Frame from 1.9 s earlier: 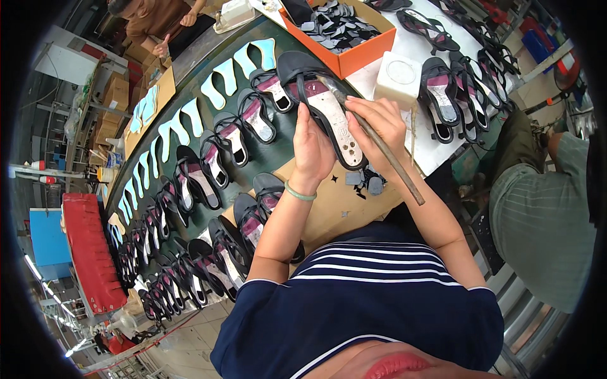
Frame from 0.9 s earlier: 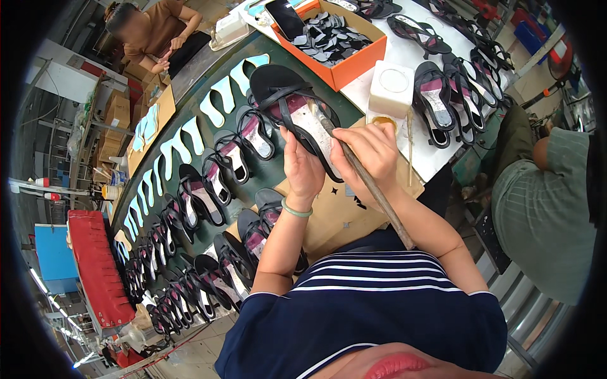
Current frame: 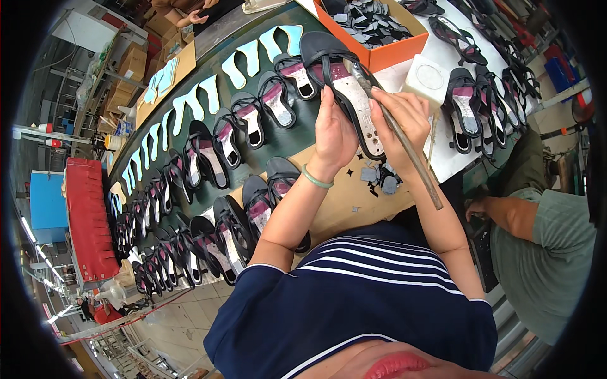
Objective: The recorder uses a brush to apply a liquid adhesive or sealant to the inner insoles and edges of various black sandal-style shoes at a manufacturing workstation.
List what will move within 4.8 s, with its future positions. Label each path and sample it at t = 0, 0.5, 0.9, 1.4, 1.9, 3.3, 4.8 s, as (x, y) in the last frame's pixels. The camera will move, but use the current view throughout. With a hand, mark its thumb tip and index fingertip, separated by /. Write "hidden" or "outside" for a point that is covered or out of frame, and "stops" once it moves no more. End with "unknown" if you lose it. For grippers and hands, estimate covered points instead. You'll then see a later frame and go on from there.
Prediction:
long wooden-handled glue brush: (396, 131) (394, 125) (395, 127) (405, 113) (435, 94) (419, 163) (419, 92)
black strappy sandal: (344, 94) (345, 95) (348, 96) (355, 98) (359, 104) (330, 73) (417, 131)
left hand: (323, 87)/(358, 75) (324, 86)/(360, 79) (327, 89)/(359, 80) (333, 91)/(365, 84) (337, 94)/(367, 88) (302, 61)/(334, 48) (424, 94)/(430, 111)
right hand: (373, 107)/(377, 92) (370, 105)/(372, 93) (366, 105)/(369, 93) (372, 98)/(373, 87) (390, 87)/(390, 81) (389, 140)/(391, 134) (413, 118)/(394, 115)

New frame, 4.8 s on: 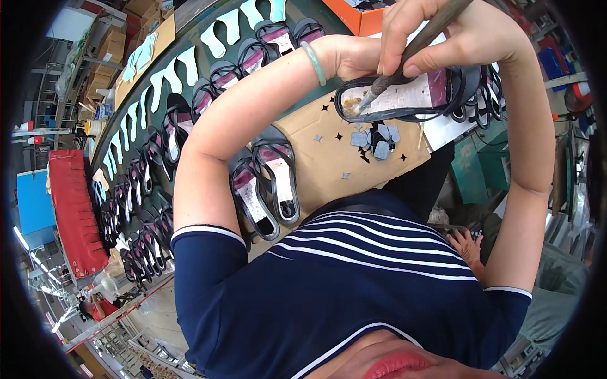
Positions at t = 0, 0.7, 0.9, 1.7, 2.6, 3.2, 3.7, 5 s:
long wooden-handled glue brush: (417, 45) (434, 57) (443, 61) (475, 79) (420, 100) (406, 115) (414, 125) (486, 89)
black strappy sandal: (410, 94) (397, 105) (393, 108) (377, 114) (353, 37) (332, 36) (327, 38) (285, 53)
left hand: (418, 56)/(423, 74) (407, 76)/(414, 93) (406, 74)/(412, 92) (396, 78)/(404, 99) (344, 43)/(354, 27) (343, 57)/(327, 27) (339, 60)/(323, 29) (259, 46)/(290, 39)
right hand: (410, 73)/(389, 69) (422, 85)/(403, 80) (427, 91)/(407, 84) (449, 108)/(434, 103) (399, 72)/(403, 57) (382, 80)/(394, 72) (388, 92)/(400, 85) (462, 77)/(461, 94)

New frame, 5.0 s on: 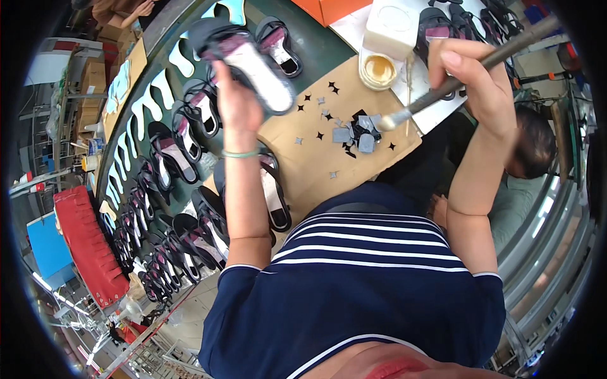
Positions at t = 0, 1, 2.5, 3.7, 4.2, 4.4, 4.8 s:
long wooden-handled glue brush: (469, 72) (379, 68) (311, 128) (432, 107) (358, 152) (358, 153) (353, 155)
black strappy sandal: (244, 64) (279, 70) (313, 88) (246, 65) (204, 72) (201, 75) (193, 77)
small black and grey heel pad: hidden (381, 109) (321, 142) (289, 92) (265, 86) stops
left hand: (214, 64)/(246, 47) (241, 62)/(285, 53) (279, 72)/(324, 74) (216, 74)/(256, 44) (181, 103)/(193, 58) (177, 110)/(192, 58) (173, 114)/(186, 60)
right hand: (437, 62)/(440, 81) (387, 107)/(389, 101) (327, 137)/(326, 124) (426, 86)/(397, 91) (327, 134)/(316, 119) stops

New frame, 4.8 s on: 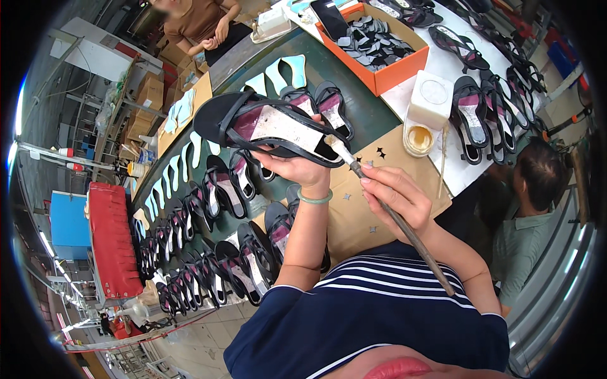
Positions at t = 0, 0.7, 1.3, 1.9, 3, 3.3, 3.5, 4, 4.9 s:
long wooden-handled glue brush: (391, 210) (400, 212) (437, 165) (418, 195) (496, 201) (499, 205) (496, 203) (521, 204) (520, 226)
black strappy sandal: (270, 128) (267, 126) (291, 116) (308, 112) (346, 90) (341, 84) (346, 86) (353, 88) (353, 88)
small black and grey heel pad: (325, 149) (325, 146) (332, 146) (342, 151) (362, 103) (355, 95) (360, 102) (367, 101) (367, 101)
left hand: (249, 153)/(265, 112) (248, 150)/(262, 111) (266, 124)/(295, 96) (281, 116)/(315, 94) (327, 85)/(352, 78) (322, 80)/(338, 84) (330, 80)/(342, 91) (359, 77)/(350, 70) (478, 59)/(476, 57)
right hand: (370, 191)/(368, 179) (372, 189)/(375, 176) (415, 159)/(409, 149) (381, 185)/(377, 177) (497, 194)/(486, 187) (497, 202)/(487, 193) (491, 198)/(478, 191) (518, 198)/(503, 176) (514, 215)/(507, 197)

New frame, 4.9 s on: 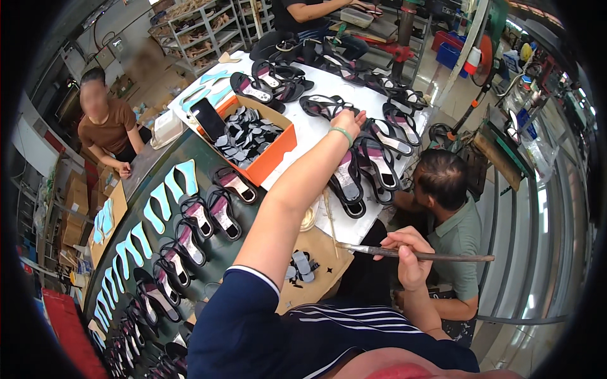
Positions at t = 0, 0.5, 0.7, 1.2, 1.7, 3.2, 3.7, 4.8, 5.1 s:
long wooden-handled glue brush: (414, 254) (399, 231) (372, 207) (315, 175) (324, 191) (278, 234) stops
black strappy sandal: (331, 108) (232, 127) (225, 241) (280, 278) (203, 237) (230, 219) stops
left hand: (349, 113)/(348, 111) (167, 131)/(174, 125) (197, 195)/(199, 191) (262, 271)/(294, 270) (178, 240)/(195, 224) (205, 219)/(230, 207) (204, 222)/(231, 205) (202, 225)/(230, 204) (208, 225)/(232, 206)
right hand: (403, 249)/(390, 237) (381, 225)/(374, 223) (340, 212)/(338, 210) (300, 197)/(308, 195) (304, 197)/(307, 209) (250, 223)/(242, 212) (243, 224)/(234, 213) (251, 219)/(245, 208) (251, 217)/(245, 206)

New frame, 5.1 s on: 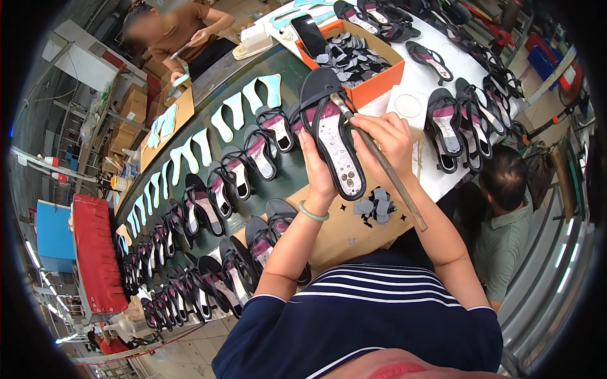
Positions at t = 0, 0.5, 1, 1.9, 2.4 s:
long wooden-handled glue brush: (380, 159) (380, 159) (371, 169) (381, 195) (401, 168)
black strappy sandal: (332, 133) (330, 131) (325, 130) (313, 126) (320, 125)
left hand: (300, 134)/(332, 122) (301, 137)/(325, 122) (300, 148)/(313, 124) (304, 161)/(288, 141) (287, 132)/(318, 115)
right hand: (358, 135)/(356, 122) (357, 132)/(357, 119) (348, 139)/(350, 127) (343, 162)/(346, 158) (364, 143)/(364, 134)

